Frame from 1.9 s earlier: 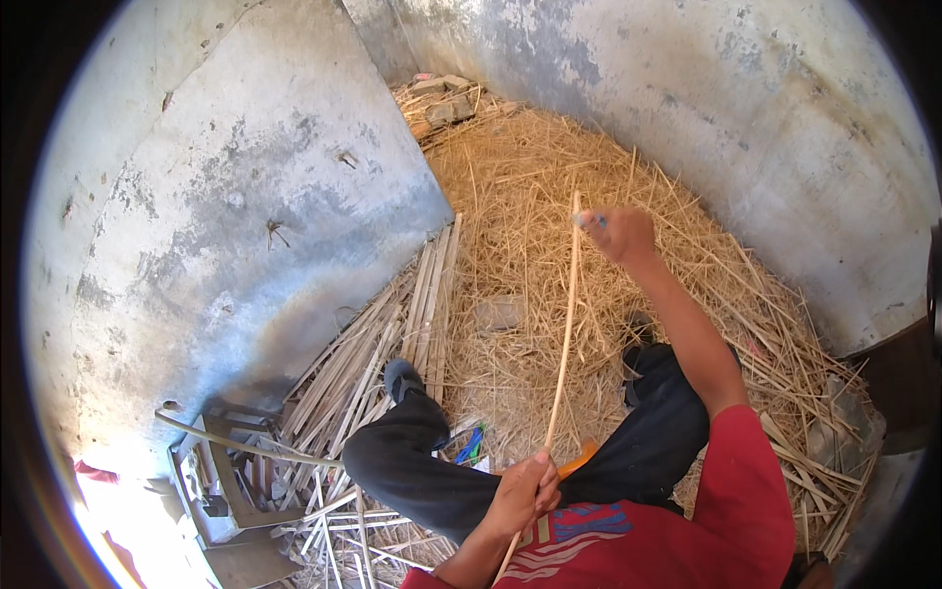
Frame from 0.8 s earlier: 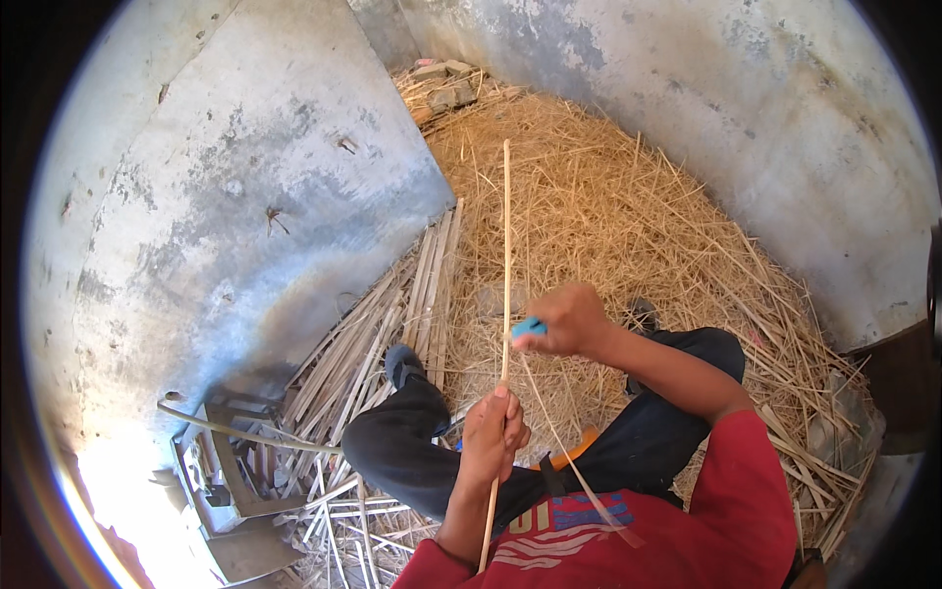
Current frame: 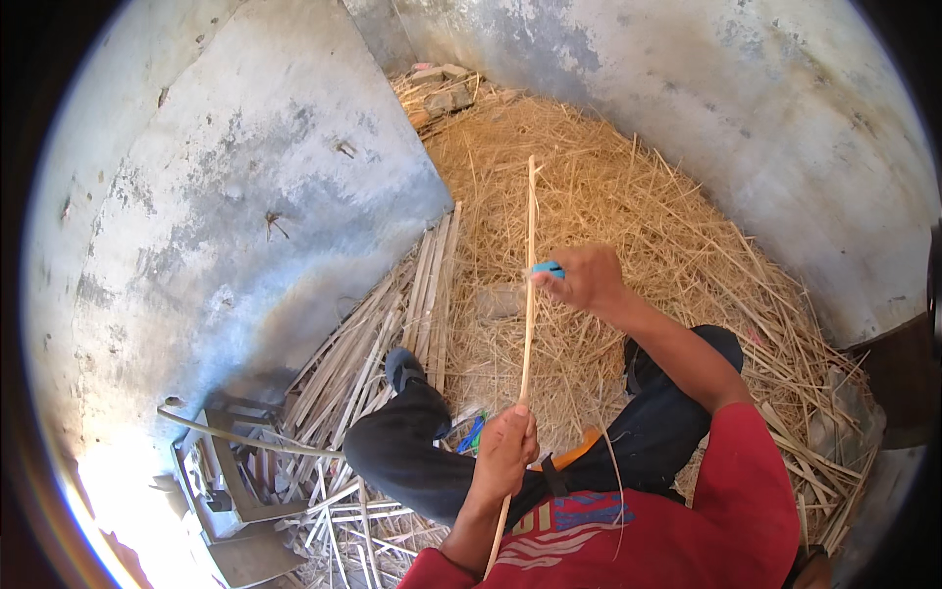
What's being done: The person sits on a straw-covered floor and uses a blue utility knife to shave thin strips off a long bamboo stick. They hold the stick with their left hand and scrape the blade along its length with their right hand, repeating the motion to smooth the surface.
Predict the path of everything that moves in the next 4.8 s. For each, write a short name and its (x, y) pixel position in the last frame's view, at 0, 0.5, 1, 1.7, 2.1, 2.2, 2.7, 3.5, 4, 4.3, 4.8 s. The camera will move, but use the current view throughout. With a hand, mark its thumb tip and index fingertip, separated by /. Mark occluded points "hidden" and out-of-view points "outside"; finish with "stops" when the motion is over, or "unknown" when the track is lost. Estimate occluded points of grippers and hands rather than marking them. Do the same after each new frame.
long bamboo stick: (527, 361) (541, 366) (495, 375) (518, 355) (497, 345) (494, 342) (497, 341) (506, 347) (550, 355) (590, 369) (511, 336)
blue utility knife: (553, 269) (577, 228) (589, 221) (587, 236) (557, 301) (536, 338) (526, 357) (531, 341) (588, 219) (668, 164) (540, 326)
left hand: (519, 407)/(526, 435) (528, 443)/(531, 472) (489, 455)/(498, 482) (503, 441)/(511, 469) (492, 410)/(508, 426) (490, 403)/(506, 417) (507, 401)/(516, 405) (509, 412)/(522, 415) (532, 455)/(541, 463) (540, 477)/(551, 482) (519, 387)/(522, 372)
right hand: (526, 293)/(566, 288) (557, 233)/(588, 239) (571, 216)/(564, 228) (571, 219)/(582, 232) (532, 331)/(534, 290) (521, 369)/(525, 325) (507, 367)/(536, 338) (511, 353)/(551, 325) (570, 227)/(602, 224) (645, 155)/(654, 184) (517, 351)/(558, 322)

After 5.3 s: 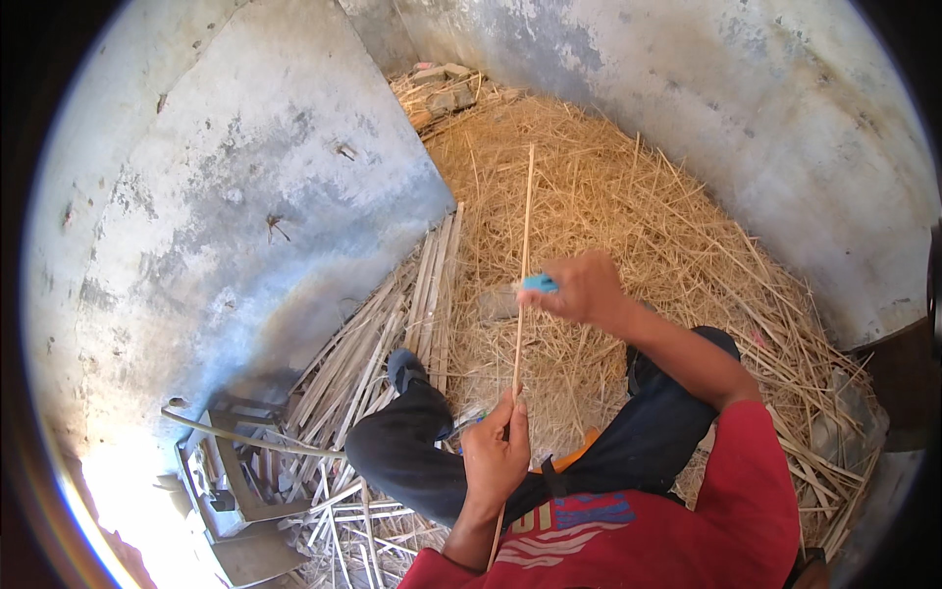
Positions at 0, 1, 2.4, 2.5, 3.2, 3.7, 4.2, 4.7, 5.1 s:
long bamboo stick: (518, 350) (557, 355) (507, 297) (499, 301) (568, 317) (523, 202) (524, 256) (523, 308) (533, 308)
blue utility knife: (546, 283) (590, 222) (534, 310) (529, 340) (613, 200) (551, 258) (563, 284) (580, 251) (574, 267)
left hand: (517, 405)/(510, 388) (544, 460)/(541, 437) (507, 411)/(522, 402) (504, 403)/(517, 393) (535, 456)/(545, 449) (537, 362)/(518, 336) (477, 357)/(471, 341) (496, 389)/(519, 398) (517, 394)/(534, 378)
right hand: (516, 315)/(561, 299) (567, 229)/(599, 234) (517, 321)/(543, 305) (509, 361)/(541, 332) (583, 198)/(595, 215) (531, 264)/(535, 266) (560, 287)/(553, 279) (548, 252)/(544, 256) (542, 265)/(539, 276)

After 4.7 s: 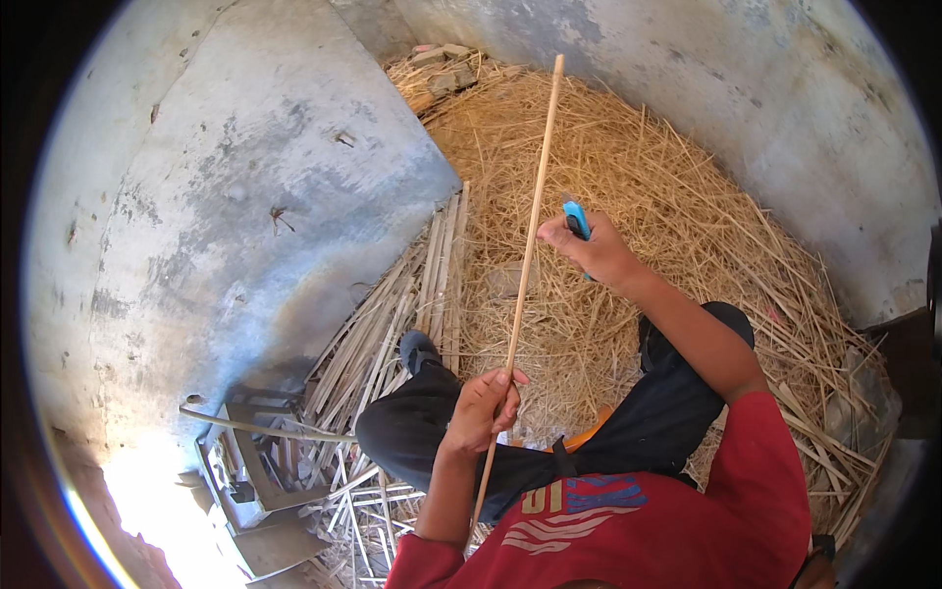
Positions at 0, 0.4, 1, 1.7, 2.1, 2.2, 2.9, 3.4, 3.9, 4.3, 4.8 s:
long bamboo stick: (524, 287) (533, 287) (510, 305) (511, 314) (514, 316) (518, 313) (594, 308) (507, 304) (503, 310) (504, 314) (504, 304)
blue utility knife: (578, 227) (573, 244) (539, 277) (534, 299) (540, 299) (546, 271) (662, 123) (566, 238) (531, 332) (528, 319) (534, 310)
left hand: (500, 371)/(523, 379) (520, 375)/(538, 359) (512, 368)/(510, 347) (512, 388)/(514, 373) (515, 410)/(512, 392) (519, 414)/(516, 395) (536, 462)/(541, 445) (502, 366)/(520, 358) (507, 376)/(519, 366) (502, 380)/(505, 360) (505, 376)/(510, 358)
right hand: (546, 230)/(543, 233) (539, 243)/(538, 254) (512, 316)/(556, 291) (514, 316)/(553, 289) (518, 330)/(553, 295) (528, 288)/(564, 263) (665, 121)/(677, 146) (543, 253)/(578, 245) (510, 349)/(548, 312) (507, 360)/(547, 319) (512, 345)/(552, 304)

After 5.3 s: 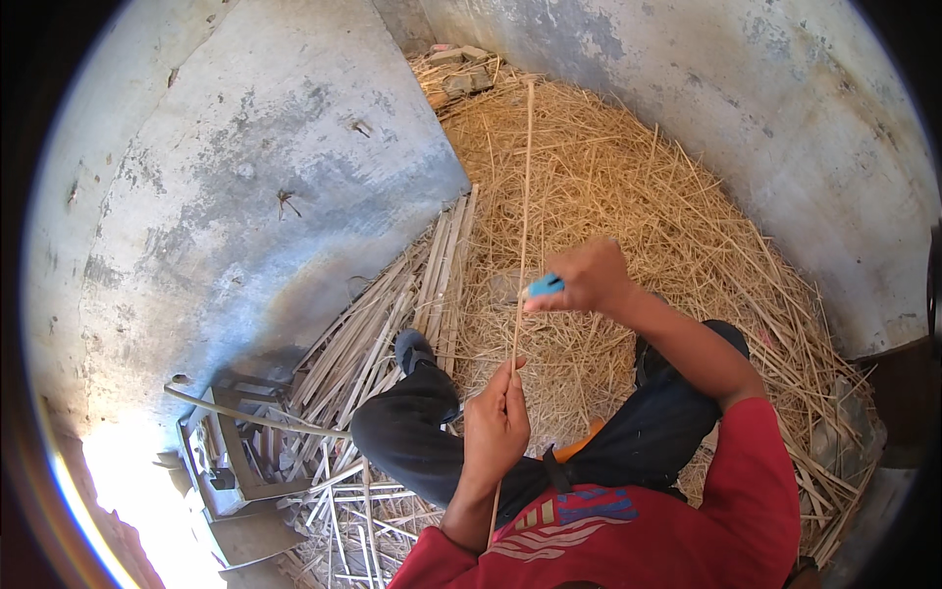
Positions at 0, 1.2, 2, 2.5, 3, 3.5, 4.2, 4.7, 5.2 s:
long bamboo stick: (520, 309) (512, 328) (519, 320) (522, 321) (526, 315) (524, 324) (589, 340) (522, 339) (530, 316)
blue utility knife: (552, 283) hidden (551, 304) (543, 349) (550, 331) (554, 304) (634, 175) (600, 252) (550, 348)
left hand: (516, 379)/(520, 360) (503, 405)/(524, 401) (518, 389)/(530, 380) (523, 401)/(531, 380) (515, 394)/(536, 391) (521, 410)/(531, 403) (551, 468)/(559, 460) (507, 435)/(528, 440) (511, 396)/(532, 415)
right hand: (528, 320)/(571, 286) (634, 181)/(639, 195) (527, 343)/(569, 315) (524, 361)/(566, 332) (529, 362)/(569, 326) (531, 331)/(571, 301) (608, 181)/(634, 194) (642, 185)/(650, 203) (533, 371)/(570, 333)

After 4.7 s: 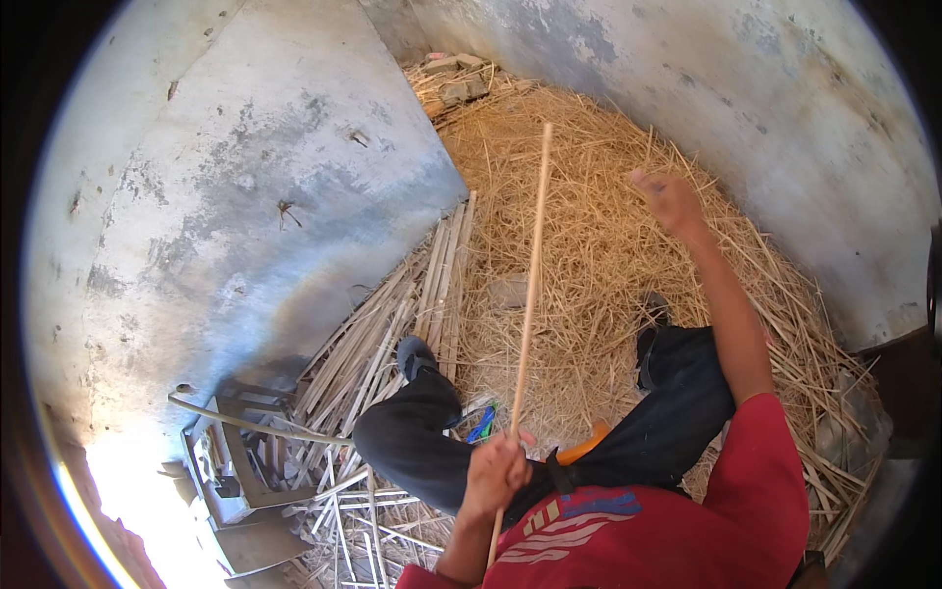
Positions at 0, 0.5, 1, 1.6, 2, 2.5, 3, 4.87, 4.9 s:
long bamboo stick: (525, 339) (532, 315) (543, 321) (582, 352) (583, 361) (563, 357) (577, 356) (517, 302) (519, 301)
blue utility knife: (602, 252) (553, 347) (567, 288) (628, 180) (649, 184) (632, 224) (651, 186) (549, 342) (547, 352)
left hand: (511, 434)/(531, 439) (515, 395)/(536, 413) (525, 411)/(543, 430) (537, 475)/(548, 494) (533, 474)/(542, 494) (522, 478)/(531, 495) (533, 481)/(541, 498) (512, 419)/(525, 409) (513, 418)/(526, 409)
right hand: (642, 184)/(651, 202) (537, 370)/(572, 332) (548, 313)/(588, 291) (625, 170)/(638, 197) (649, 174)/(660, 193) (630, 184)/(630, 224) (643, 157)/(632, 171) (526, 381)/(564, 344) (525, 385)/(564, 347)

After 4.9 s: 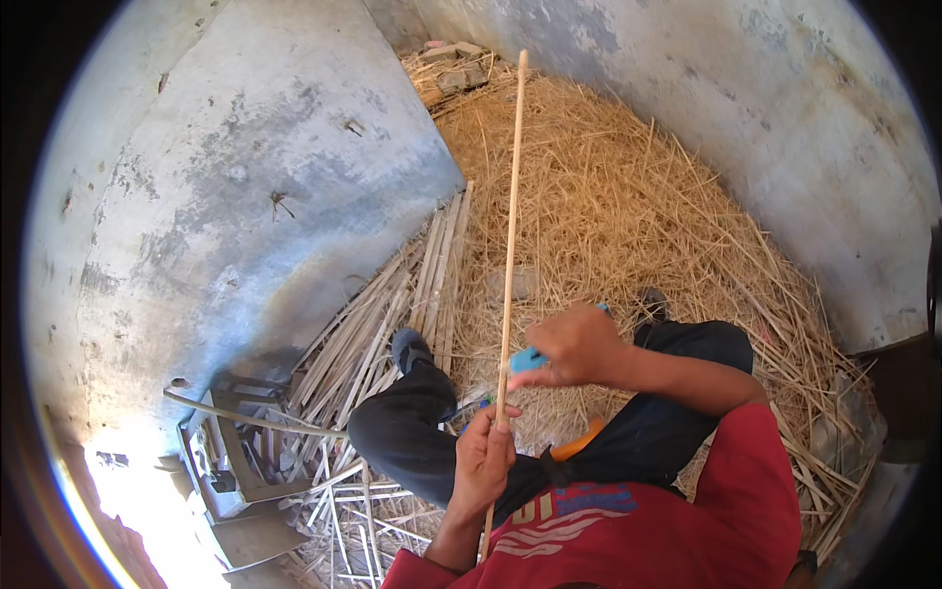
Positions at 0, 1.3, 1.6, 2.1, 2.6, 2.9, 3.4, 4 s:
long bamboo stick: (508, 302) (575, 310) (604, 347) (529, 307) (522, 303) (523, 311) (548, 321) (609, 336)
blue utility knife: (537, 355) (622, 172) (696, 158) (551, 338) (547, 314) (544, 316) (581, 252) (674, 135)
left hand: (503, 422)/(516, 412) (530, 487)/(538, 482) (528, 502)/(534, 493) (515, 441)/(526, 428) (516, 440)/(529, 432) (516, 453)/(522, 445) (523, 483)/(530, 477) (531, 515)/(539, 514)
right hand: (515, 388)/(554, 349) (603, 180)/(631, 177) (679, 140)/(686, 172) (533, 366)/(561, 324) (526, 342)/(569, 303) (527, 335)/(567, 301) (565, 262)/(591, 250) (668, 131)/(674, 158)

